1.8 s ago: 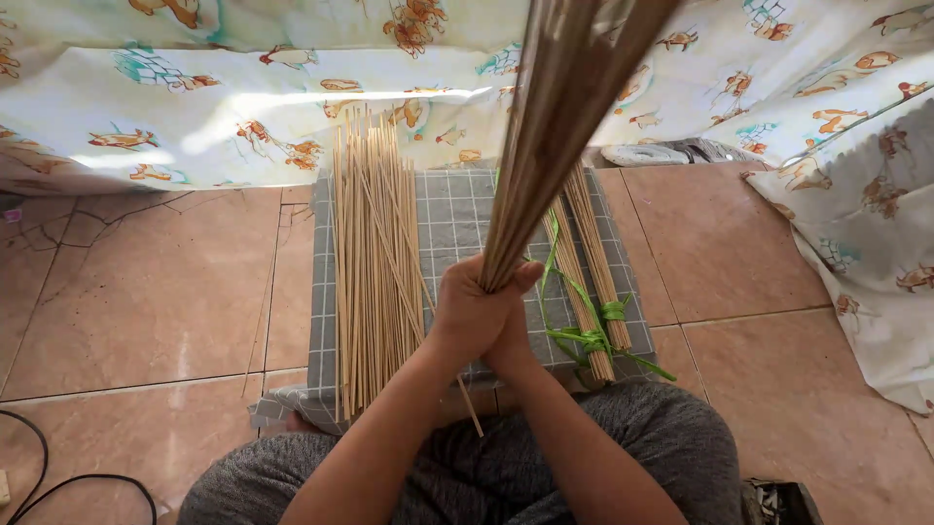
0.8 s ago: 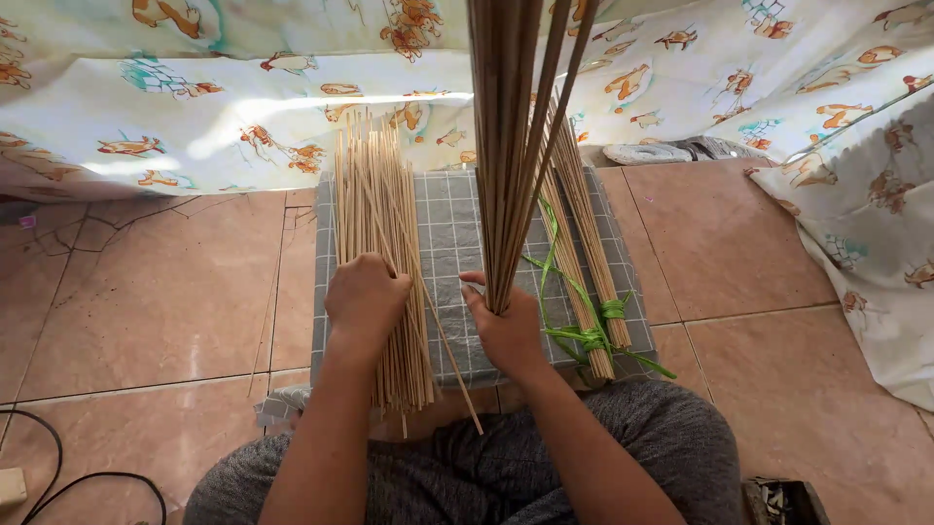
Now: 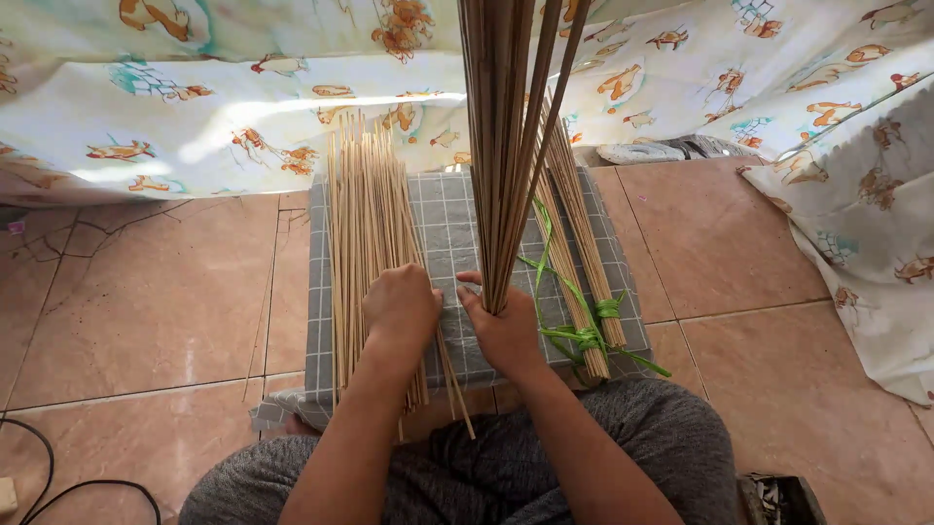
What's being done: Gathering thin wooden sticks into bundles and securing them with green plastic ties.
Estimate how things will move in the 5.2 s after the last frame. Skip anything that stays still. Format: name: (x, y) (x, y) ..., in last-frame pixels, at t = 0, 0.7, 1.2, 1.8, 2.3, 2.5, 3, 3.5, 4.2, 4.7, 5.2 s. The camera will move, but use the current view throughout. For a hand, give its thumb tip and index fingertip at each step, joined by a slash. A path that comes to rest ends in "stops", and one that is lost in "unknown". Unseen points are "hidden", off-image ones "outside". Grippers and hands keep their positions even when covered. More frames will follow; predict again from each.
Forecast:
bundle of thin wooden sticks: (505, 160) (521, 155) (542, 151) (534, 156) (535, 161) (486, 162) (468, 164) (577, 172) (578, 171) (502, 153) (494, 156)
a few thin wooden sticks: (423, 292) (429, 269) (425, 268) (409, 215) hidden hidden hidden hidden hidden hidden hidden
left hand: (427, 295)/(415, 296) (426, 295)/(427, 297) (435, 297)/(426, 292) (428, 253)/(436, 249) (468, 266)/(483, 256) (473, 291)/(484, 244) (531, 276)/(511, 278) (516, 281)/(508, 281) (524, 288)/(518, 257) (528, 283)/(516, 261) (520, 278)/(516, 265)
right hand: (467, 289)/(461, 276) (469, 291)/(465, 278) (473, 291)/(466, 279) (465, 287)/(462, 287) (453, 305)/(452, 320) (439, 307)/(456, 336) (438, 315)/(459, 326) (483, 323)/(497, 317) (495, 331)/(506, 308) (496, 343)/(506, 309) (453, 351)/(466, 281)

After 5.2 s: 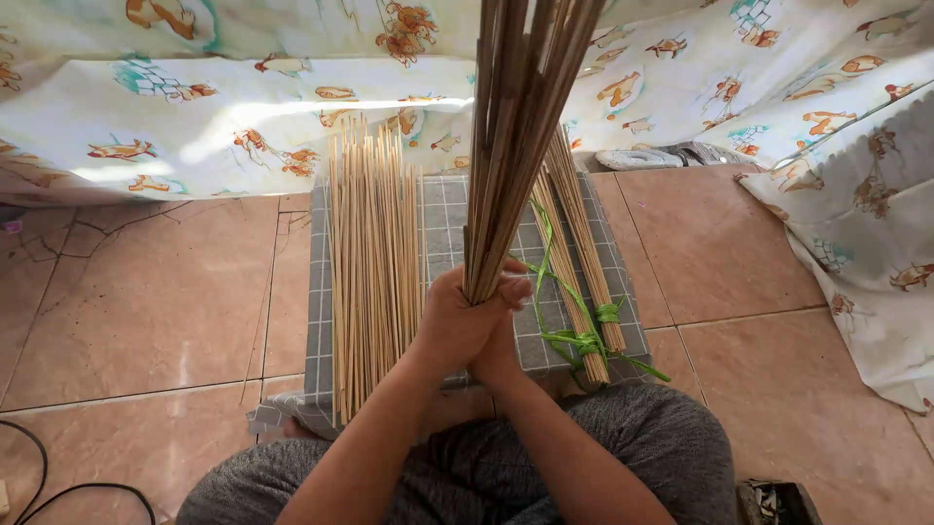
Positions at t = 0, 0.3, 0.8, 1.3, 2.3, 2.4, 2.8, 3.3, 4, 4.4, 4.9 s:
bundle of thin wooden sticks: (508, 160) (493, 162) (587, 155) (595, 157) (481, 163) (458, 158) (454, 167) (390, 166) (194, 184) (315, 167) (542, 179)
green plastic tie: (543, 267) (543, 267) (543, 267) (543, 267) (543, 267) (543, 267) (544, 237) (500, 285) (518, 270) (534, 284) (573, 378)
left hand: (533, 282)/(527, 269) (517, 271)/(520, 268) (508, 303)/(513, 286) (514, 307)/(513, 299) (504, 273)/(484, 320) (501, 275)/(486, 325) (498, 290)/(502, 307) (465, 254)/(483, 255) (338, 228)/(358, 225) (426, 249)/(441, 254) (532, 327)/(528, 339)
right hand: (464, 354)/(476, 285) (472, 368)/(481, 286) (458, 265)/(476, 242) (459, 269)/(494, 226) (576, 220)/(557, 207) (566, 241)/(562, 237) (538, 267)/(542, 267) (517, 298)/(504, 290) (674, 314)/(669, 303) (649, 274)/(649, 254) (545, 259)/(539, 252)

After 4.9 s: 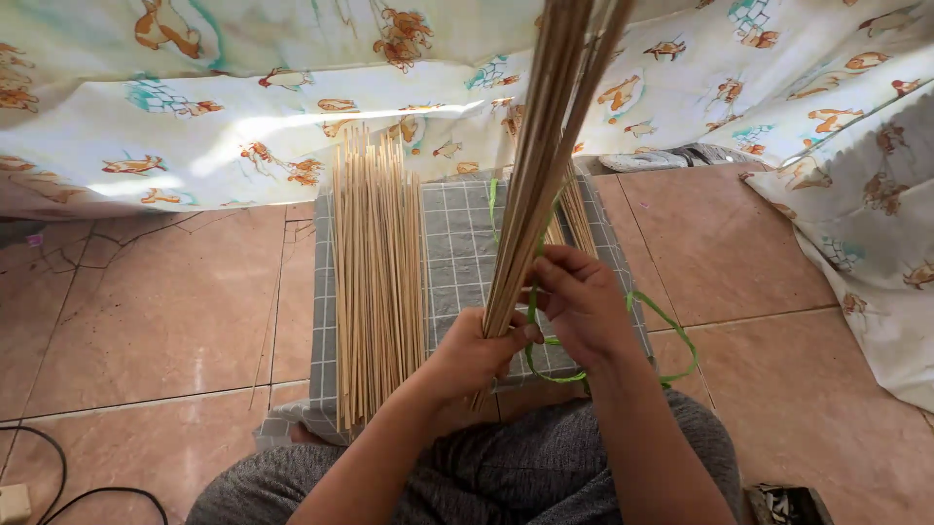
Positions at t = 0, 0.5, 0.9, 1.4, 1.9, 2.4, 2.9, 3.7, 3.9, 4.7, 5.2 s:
bundle of thin wooden sticks: (537, 182) (475, 192) (331, 179) (324, 193) (368, 187) (309, 244) (331, 323) (350, 389) (351, 385) (340, 363) (284, 359)
green plastic tie: (569, 378) (640, 299) (587, 333) (624, 376) (623, 375) (637, 389) (592, 380) (560, 376) (554, 384) (503, 323) (491, 343)
left hand: (531, 328)/(527, 341) (510, 298)/(519, 309) (433, 259)/(456, 289) (484, 272)/(500, 322) (496, 293)/(520, 286) (470, 348)/(505, 294) (471, 326)/(454, 322) (526, 398)/(473, 382) (527, 398)/(470, 392) (485, 319)/(460, 317) (445, 309)/(438, 320)
right hand: (542, 261)/(536, 254) (565, 253)/(558, 249) (501, 315)/(484, 311) (471, 375)/(475, 374) (467, 354)/(482, 373) (494, 339)/(509, 347) (542, 323)/(523, 301) (579, 308)/(485, 332) (580, 318)/(490, 325) (507, 333)/(486, 315) (516, 371)/(505, 356)

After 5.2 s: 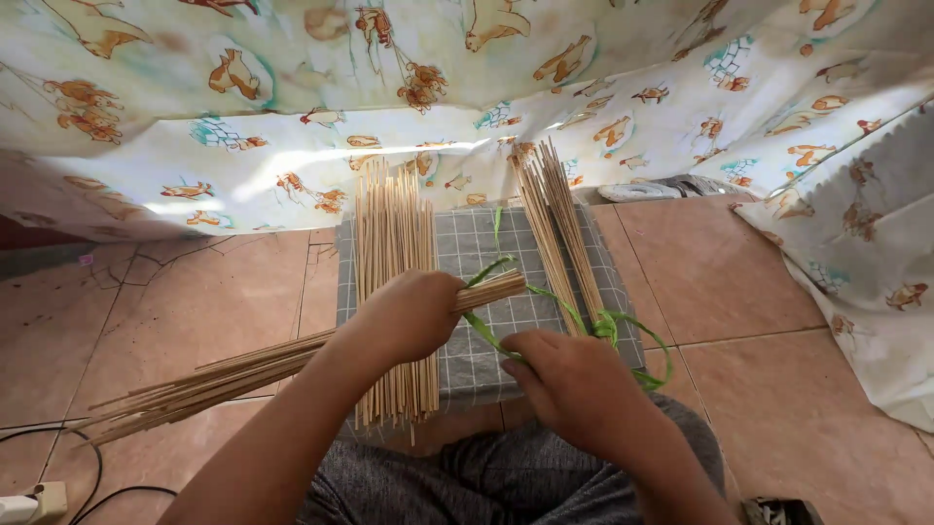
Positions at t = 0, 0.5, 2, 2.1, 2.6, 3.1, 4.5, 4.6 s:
bundle of thin wooden sticks: (314, 354) (345, 346) (348, 398) (339, 391) (293, 367) (271, 376) (290, 374) (285, 365)
green plastic tie: (493, 338) (527, 337) (524, 393) (507, 371) (538, 406) (486, 368) (514, 357) (502, 365)
left hand: (453, 313)/(447, 324) (478, 366)/(483, 367) (507, 400)/(480, 399) (481, 402)/(461, 381) (487, 381)/(468, 391) (446, 342)/(428, 355) (471, 348)/(456, 352) (463, 345)/(449, 360)
right hand: (515, 361)/(506, 350) (542, 316)/(545, 318) (541, 412)/(534, 417) (506, 424)/(516, 441) (596, 369)/(584, 357) (536, 487)/(528, 460) (519, 441)/(507, 444) (528, 481)/(535, 469)

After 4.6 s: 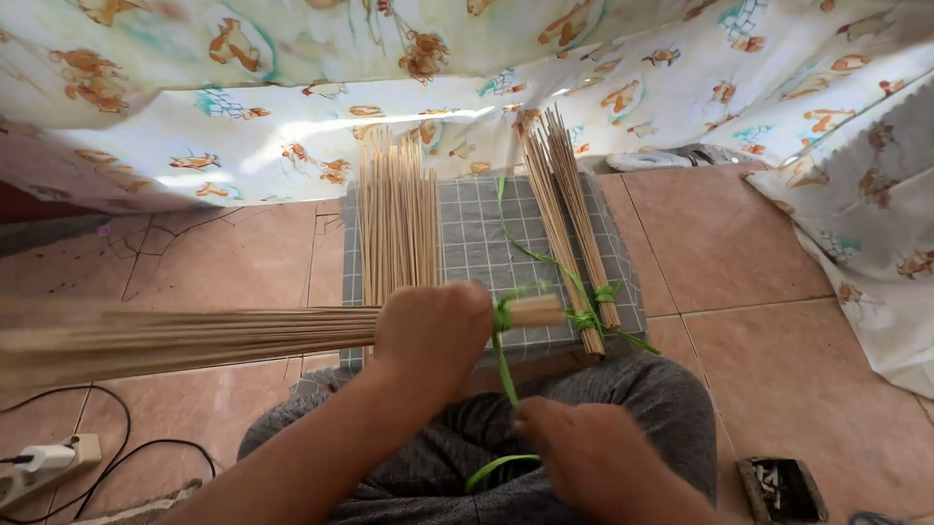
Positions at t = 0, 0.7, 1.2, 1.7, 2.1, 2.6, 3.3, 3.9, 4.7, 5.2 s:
bundle of thin wooden sticks: (292, 331) (288, 340) (324, 367) (380, 374) (328, 372) (432, 430) (471, 362) (468, 377) stops
green plastic tie: (501, 328) (499, 345) (543, 371) (567, 417) (517, 341) (497, 321) (484, 260) stops
left hand: (463, 311)/(449, 324) (465, 326)/(455, 338) (504, 355)/(491, 358) (543, 393)/(518, 390) (483, 335)/(479, 295) (502, 355)/(504, 343) (470, 258)/(473, 244) (479, 267)/(484, 264) (485, 267)/(483, 246) (491, 261)/(490, 253)
right hand: (526, 435)/(533, 424) (562, 488)/(554, 461) (541, 364)/(520, 355) (566, 361)/(560, 371) (548, 401)/(554, 397) (530, 343)/(520, 333) (507, 240)/(495, 260) (497, 262)/(492, 250) (490, 269)/(488, 257) (495, 262)/(492, 249)

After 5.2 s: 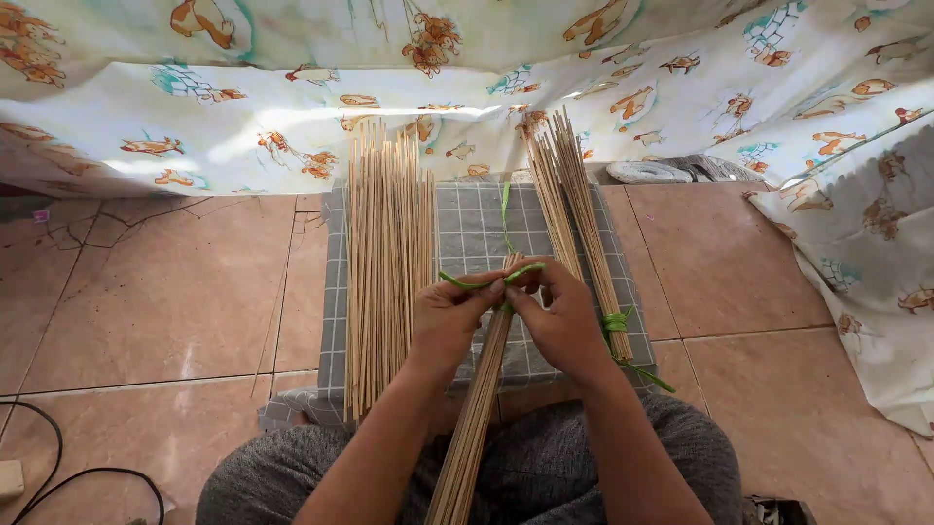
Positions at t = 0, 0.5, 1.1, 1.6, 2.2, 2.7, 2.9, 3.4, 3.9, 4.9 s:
bundle of thin wooden sticks: (471, 423) (478, 424) (479, 425) (470, 427) (455, 421) (489, 419) (463, 394) (424, 281) (527, 234) (635, 217)
green plastic tie: (501, 289) (522, 305) (510, 309) (506, 310) (484, 300) (543, 268) (647, 251) (484, 466) (518, 436) (544, 337)
left hand: (504, 287)/(503, 276) (509, 296)/(525, 291) (497, 297)/(509, 304) (506, 307)/(509, 308) (455, 268)/(465, 276) (449, 295)/(465, 281) (435, 312)/(450, 281) (457, 293)/(460, 286) (475, 302)/(473, 255) (513, 341)/(537, 341)
right hand: (509, 288)/(507, 273) (523, 271)/(513, 279) (508, 322)/(510, 300) (523, 309)/(523, 321) (519, 328)/(517, 334) (511, 342)/(507, 327) (592, 305)/(589, 277) (469, 367)/(439, 392) (507, 356)/(492, 352) (575, 299)/(565, 259)

